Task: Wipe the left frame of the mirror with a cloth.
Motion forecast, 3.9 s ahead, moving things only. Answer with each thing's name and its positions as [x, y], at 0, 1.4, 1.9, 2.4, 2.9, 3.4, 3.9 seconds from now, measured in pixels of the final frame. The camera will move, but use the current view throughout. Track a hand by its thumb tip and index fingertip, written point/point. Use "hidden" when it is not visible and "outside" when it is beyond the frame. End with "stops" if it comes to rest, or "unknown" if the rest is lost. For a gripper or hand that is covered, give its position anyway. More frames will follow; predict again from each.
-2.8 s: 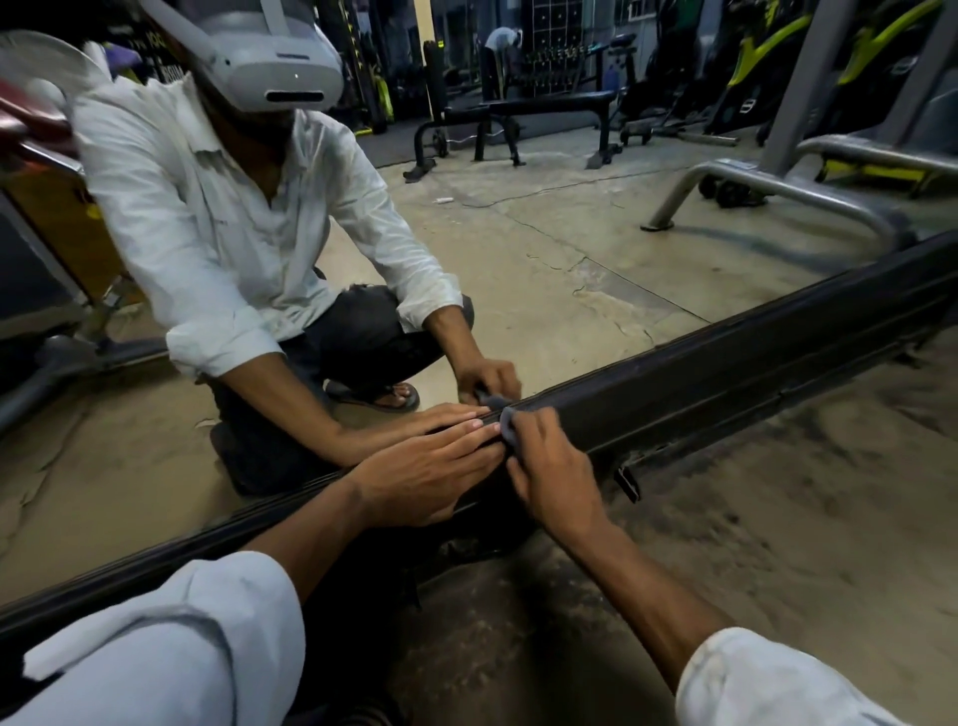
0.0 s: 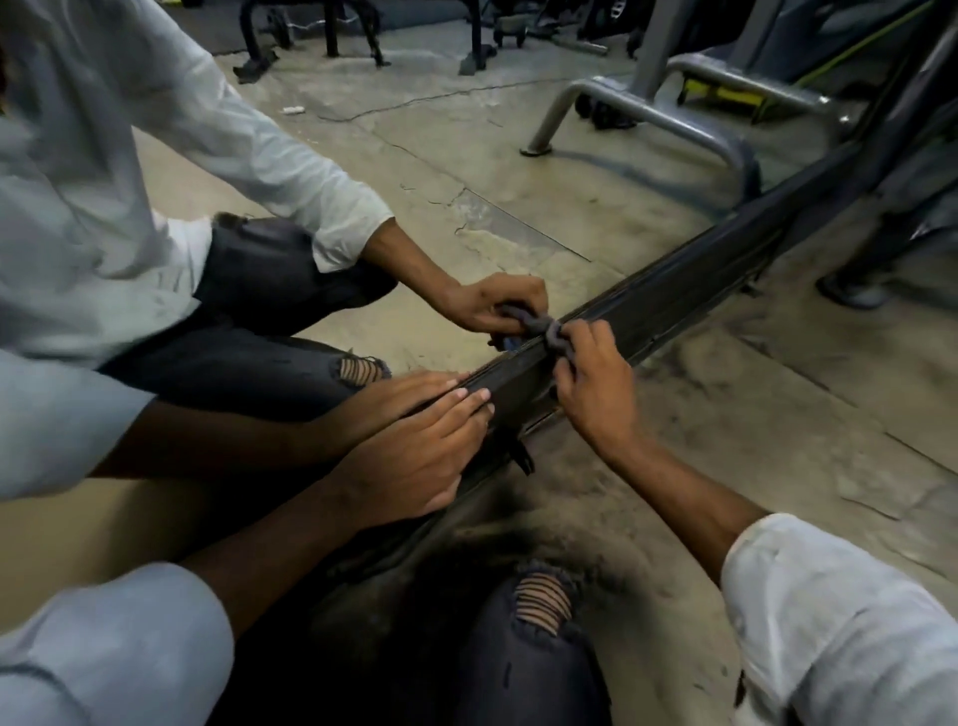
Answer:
small grey cloth: [558, 338] [553, 370] [568, 353] [565, 351] [632, 304] [595, 327] [594, 338]
right hand: [560, 363]/[562, 339] [551, 397]/[562, 373] [571, 367]/[580, 357] [569, 377]/[580, 352] [638, 319]/[636, 300] [593, 347]/[605, 326] [601, 349]/[602, 337]

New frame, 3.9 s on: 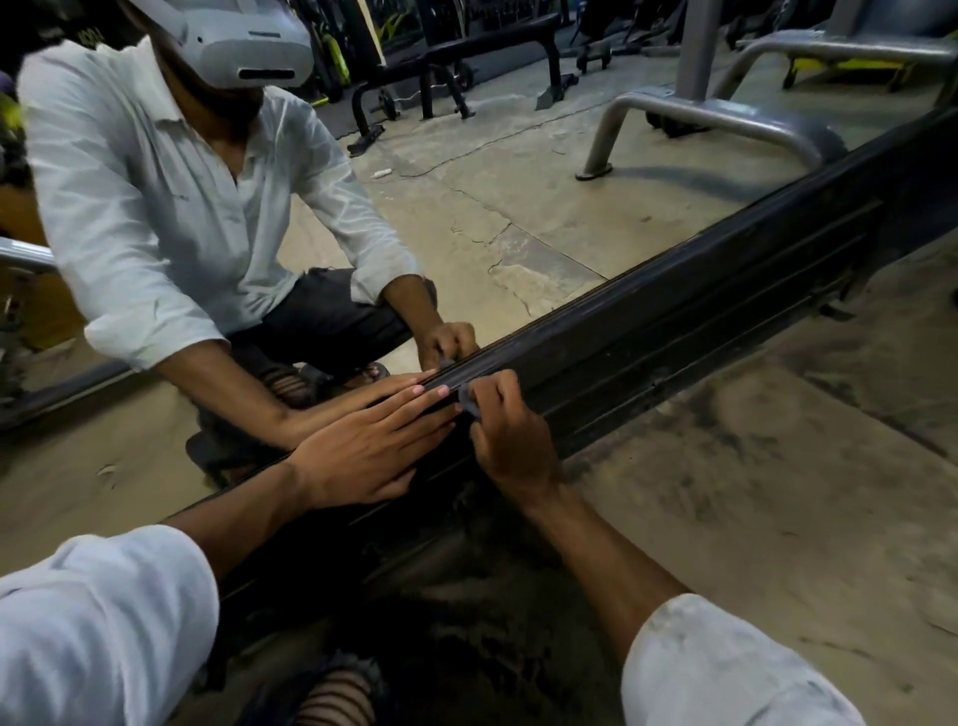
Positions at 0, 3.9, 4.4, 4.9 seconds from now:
small grey cloth: [469, 398] [613, 308] [664, 300] [631, 295]
left hand: [421, 459]/[451, 405] [551, 374]/[574, 332] [538, 383]/[581, 332] [585, 359]/[613, 314]
right hand: [479, 410]/[477, 397] [618, 324]/[624, 297] [658, 318]/[673, 296] [637, 311]/[636, 280]

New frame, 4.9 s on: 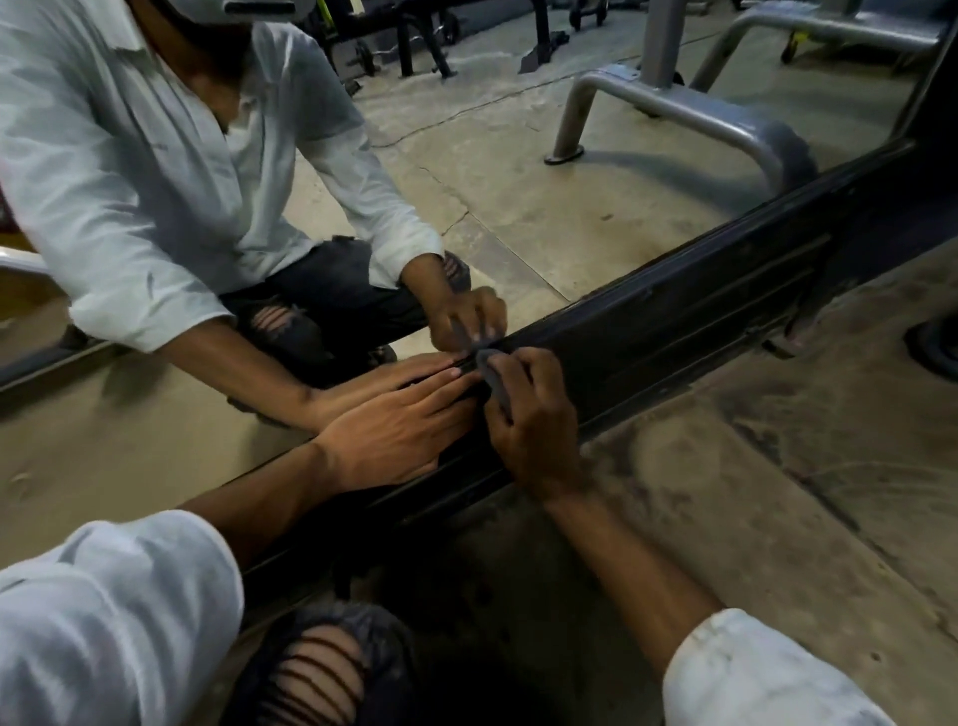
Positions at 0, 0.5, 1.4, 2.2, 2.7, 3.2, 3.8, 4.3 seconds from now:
small grey cloth: [493, 374] [569, 337] [600, 330] [659, 294] [644, 284] [662, 305] [657, 283] [734, 263]
right hand: [500, 392]/[497, 358] [575, 349]/[570, 319] [600, 341]/[607, 327] [655, 310]/[668, 298] [652, 298]/[645, 283] [660, 311]/[674, 305] [660, 297]/[664, 278] [731, 283]/[740, 260]

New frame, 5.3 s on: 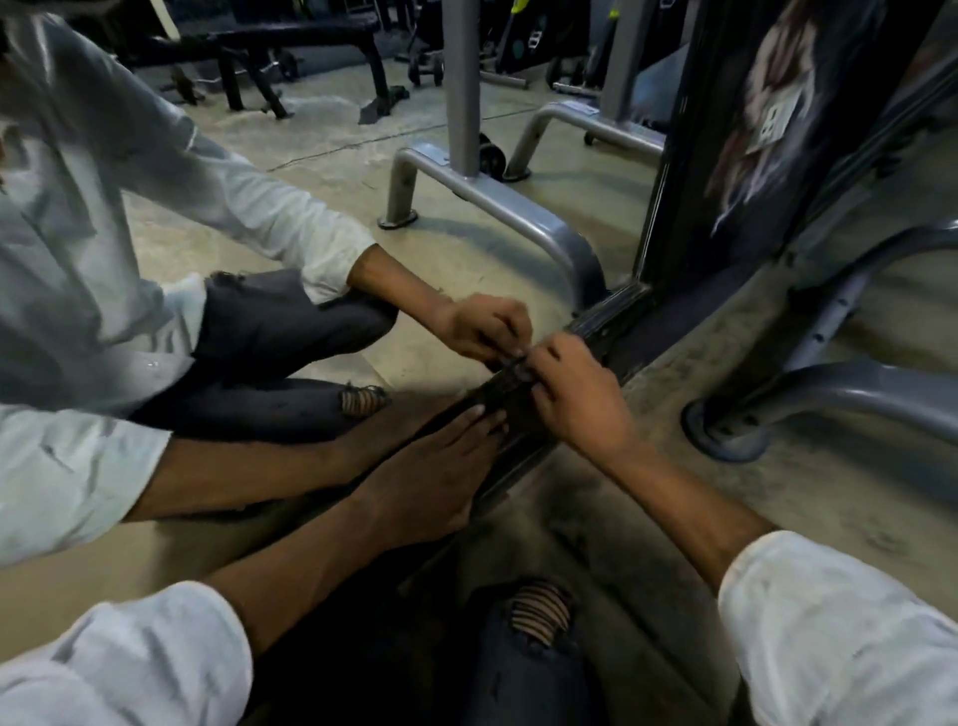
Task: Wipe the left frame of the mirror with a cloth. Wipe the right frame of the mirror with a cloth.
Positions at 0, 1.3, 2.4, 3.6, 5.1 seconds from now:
small grey cloth: [527, 370] [615, 327] [651, 304] [670, 299] hidden
left hand: [470, 493]/[489, 434] [527, 424]/[552, 374] [582, 370]/[603, 323] [605, 369]/[625, 317] unknown
right hand: [536, 383]/[532, 367] [618, 333]/[615, 326] [647, 323]/[656, 304] [658, 315]/[671, 299] unknown

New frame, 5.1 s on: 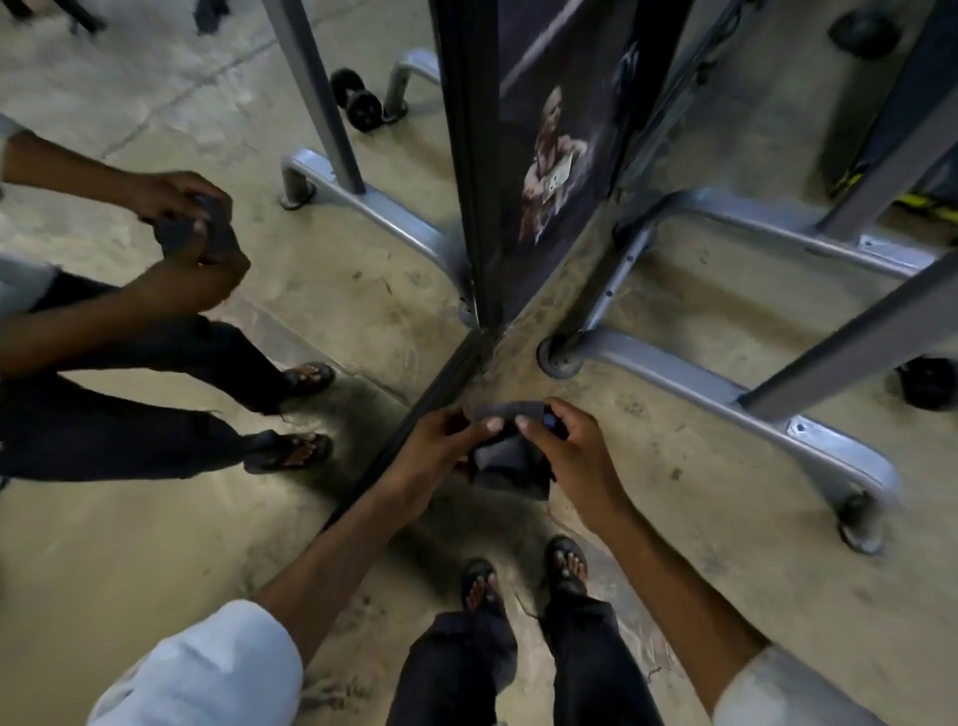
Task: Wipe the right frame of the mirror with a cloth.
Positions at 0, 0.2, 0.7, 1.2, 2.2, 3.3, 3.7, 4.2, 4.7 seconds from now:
small grey cloth: [510, 446] [524, 423] outside hidden hidden hidden hidden hidden hidden
left hand: [500, 424]/[499, 431] [499, 406]/[495, 407] outside unknown
right hand: [519, 417]/[517, 416] [522, 400]/[512, 390] outside unknown

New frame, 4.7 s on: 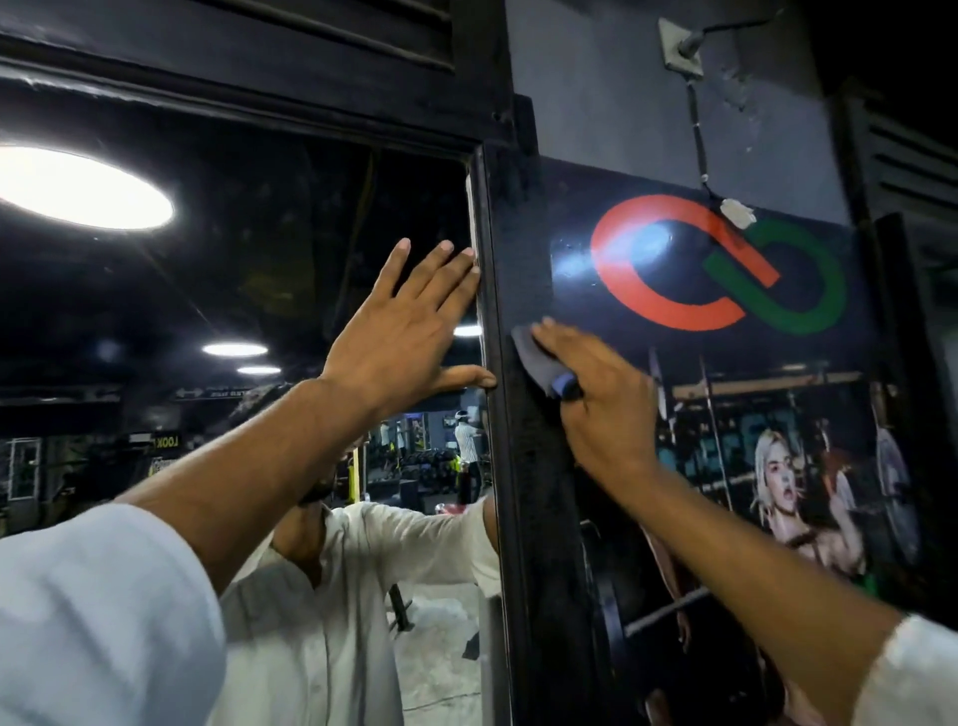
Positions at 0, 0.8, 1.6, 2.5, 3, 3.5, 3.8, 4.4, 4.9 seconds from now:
small grey cloth: [543, 364] [523, 336] [533, 356] outside [537, 614] outside outside outside outside
left hand: [498, 375]/[472, 259] [501, 478]/[475, 347] [504, 529]/[484, 408] [475, 648]/[474, 553] [481, 695]/[474, 594] outside/[475, 650] outside/[473, 650] outside outside
right hand: [566, 378]/[536, 325] [544, 352]/[518, 306] [553, 383]/[531, 328] outside [536, 657]/[515, 604] outside/[551, 718] outside outside outside

